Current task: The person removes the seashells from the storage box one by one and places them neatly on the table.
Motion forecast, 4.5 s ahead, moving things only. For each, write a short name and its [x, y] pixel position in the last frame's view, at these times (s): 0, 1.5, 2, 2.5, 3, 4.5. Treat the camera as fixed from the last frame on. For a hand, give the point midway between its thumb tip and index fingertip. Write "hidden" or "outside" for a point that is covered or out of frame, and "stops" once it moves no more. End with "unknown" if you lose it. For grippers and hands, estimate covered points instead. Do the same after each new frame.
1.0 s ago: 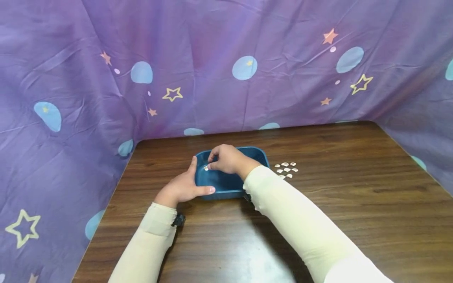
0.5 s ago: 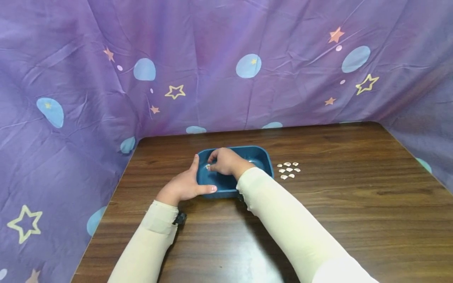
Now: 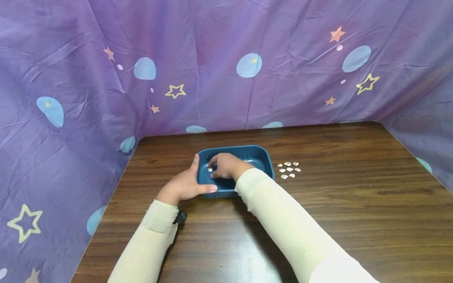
small white seashell: [210, 170] [214, 176] [213, 176] [214, 175] [214, 176] [289, 158]
right hand: [217, 171] [222, 175] [221, 177] [222, 176] [222, 177] [294, 159]

